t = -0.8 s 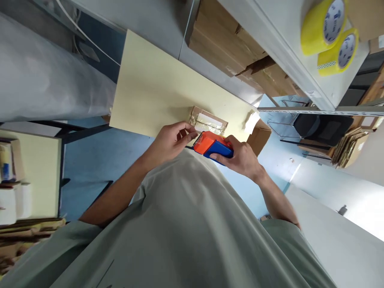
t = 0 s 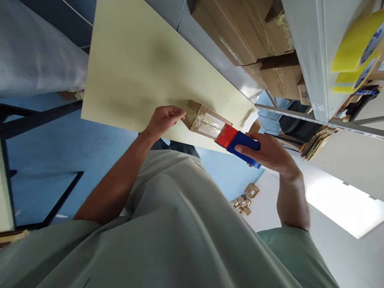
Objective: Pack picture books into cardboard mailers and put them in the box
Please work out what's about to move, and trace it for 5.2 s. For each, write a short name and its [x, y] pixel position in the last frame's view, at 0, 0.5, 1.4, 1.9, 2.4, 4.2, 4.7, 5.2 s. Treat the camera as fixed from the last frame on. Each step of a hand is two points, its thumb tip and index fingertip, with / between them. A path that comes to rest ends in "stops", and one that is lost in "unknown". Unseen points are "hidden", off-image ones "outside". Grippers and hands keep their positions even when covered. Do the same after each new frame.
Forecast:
orange and blue tape dispenser: [238, 144] [227, 140] [235, 139] [227, 135] [225, 135] hidden [237, 133] [231, 137]
small cardboard mailer: [207, 122] [207, 122] [211, 125] [209, 124] [209, 124] [219, 129] [219, 129] [211, 105]
left hand: [187, 112]/[183, 118] [191, 116]/[190, 113] [197, 129]/[205, 117] [203, 119]/[200, 119] [212, 116]/[200, 100] [220, 120]/[212, 103] [201, 120]/[192, 110] [182, 104]/[182, 96]
right hand: [231, 146]/[241, 149] [219, 141]/[233, 146] [230, 141]/[239, 144] [226, 138]/[228, 134] [225, 136]/[226, 134] unknown

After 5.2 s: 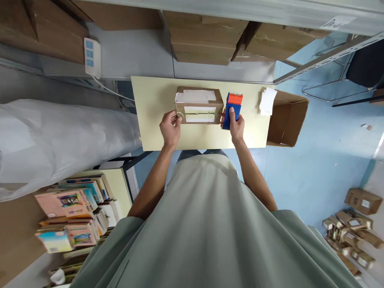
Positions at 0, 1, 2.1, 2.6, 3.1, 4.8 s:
orange and blue tape dispenser: [239, 125] [229, 137] [234, 145] [234, 143] [241, 135] [217, 138]
small cardboard mailer: [199, 106] [188, 117] [188, 117] [188, 117] [188, 117] [198, 119]
left hand: [180, 117]/[179, 112] [206, 140]/[201, 129] [221, 153]/[218, 147] [220, 151]/[220, 152] [209, 139]/[208, 141] [197, 124]/[186, 121]

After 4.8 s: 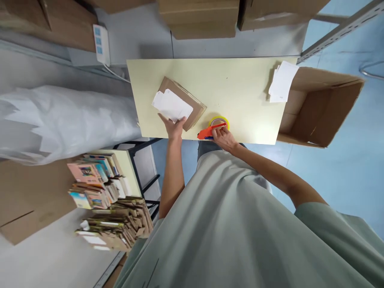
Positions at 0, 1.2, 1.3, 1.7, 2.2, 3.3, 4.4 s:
orange and blue tape dispenser: [214, 129] [225, 107] [218, 109] [207, 121] [235, 118] [235, 114] [225, 103]
small cardboard mailer: [179, 104] [192, 104] [192, 105] [187, 111] [188, 113] [185, 113] [181, 112]
left hand: [187, 111]/[179, 107] [203, 121]/[183, 96] [203, 124]/[182, 96] [204, 99]/[181, 89] [205, 108]/[189, 93] [201, 129]/[205, 119] [203, 121]/[205, 111]
right hand: [210, 137]/[213, 131] [221, 113]/[223, 107] [218, 115]/[217, 109] [207, 127]/[204, 123] [234, 124]/[232, 118] [233, 121]/[233, 114] [220, 107]/[231, 104]

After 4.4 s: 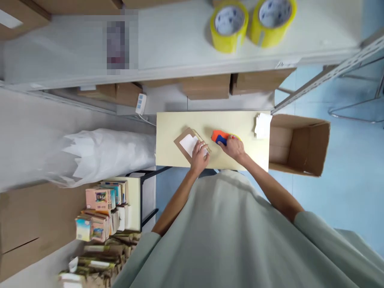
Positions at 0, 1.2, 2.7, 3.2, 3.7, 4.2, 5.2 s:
orange and blue tape dispenser: [223, 139] [174, 43] hidden hidden hidden [183, 56] [183, 56]
small cardboard mailer: [191, 146] [179, 147] [197, 147] [205, 148] [207, 147] [215, 141] [210, 139]
left hand: [207, 152]/[209, 145] [174, 99]/[170, 82] [190, 142]/[192, 144] [196, 146]/[195, 149] [194, 146]/[195, 149] [198, 152]/[201, 149] [247, 138]/[251, 138]
right hand: [219, 142]/[228, 139] [172, 47]/[176, 41] [221, 148]/[218, 155] [217, 150]/[221, 152] [223, 147]/[221, 148] [231, 154]/[228, 148] [255, 131]/[251, 130]

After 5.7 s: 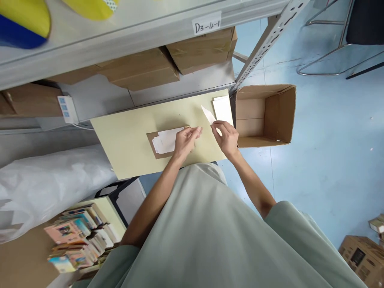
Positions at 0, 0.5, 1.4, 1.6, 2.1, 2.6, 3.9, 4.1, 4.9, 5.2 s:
white shipping label: [209, 117] [183, 137] [132, 159] [132, 161] [142, 158] [124, 167] [115, 178] [116, 178] [125, 171] [147, 163]
left hand: [201, 126]/[200, 132] [175, 146]/[178, 148] [113, 185]/[127, 179] [113, 184]/[125, 177] [134, 176]/[141, 171] [137, 183]/[141, 182] [127, 199]/[135, 194] [127, 198]/[136, 191] [139, 188]/[142, 185] [154, 176]/[154, 176]
right hand: [212, 126]/[209, 128] [181, 156]/[182, 148] [129, 164]/[142, 145] [132, 161]/[145, 148] [156, 164]/[156, 156] [143, 187]/[135, 180] [126, 201]/[129, 194] [127, 199]/[130, 193] [130, 194]/[140, 185] [153, 174]/[160, 173]

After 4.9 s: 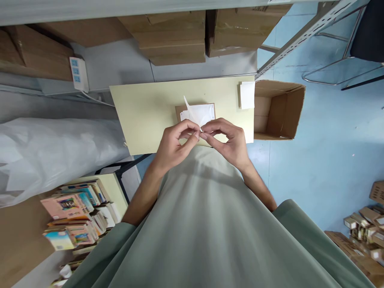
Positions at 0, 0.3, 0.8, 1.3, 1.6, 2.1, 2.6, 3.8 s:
white shipping label: [193, 114] [201, 117] [223, 124] [254, 114] [230, 114] [162, 123] [121, 131] [150, 130]
label backing paper: hidden hidden [200, 124] [168, 113] [174, 126] [145, 135] [95, 134] hidden
left hand: [204, 132]/[199, 135] [206, 131]/[202, 134] [189, 127]/[188, 128] [170, 123]/[171, 124] [164, 126]/[167, 130] [138, 138]/[143, 139] [92, 141]/[97, 141] [156, 141]/[144, 134]
right hand: [199, 135]/[200, 133] [208, 127]/[209, 131] [234, 117]/[235, 122] [259, 111]/[257, 118] [233, 111]/[233, 119] [160, 118]/[174, 124] [115, 127]/[136, 131] [151, 126]/[162, 130]

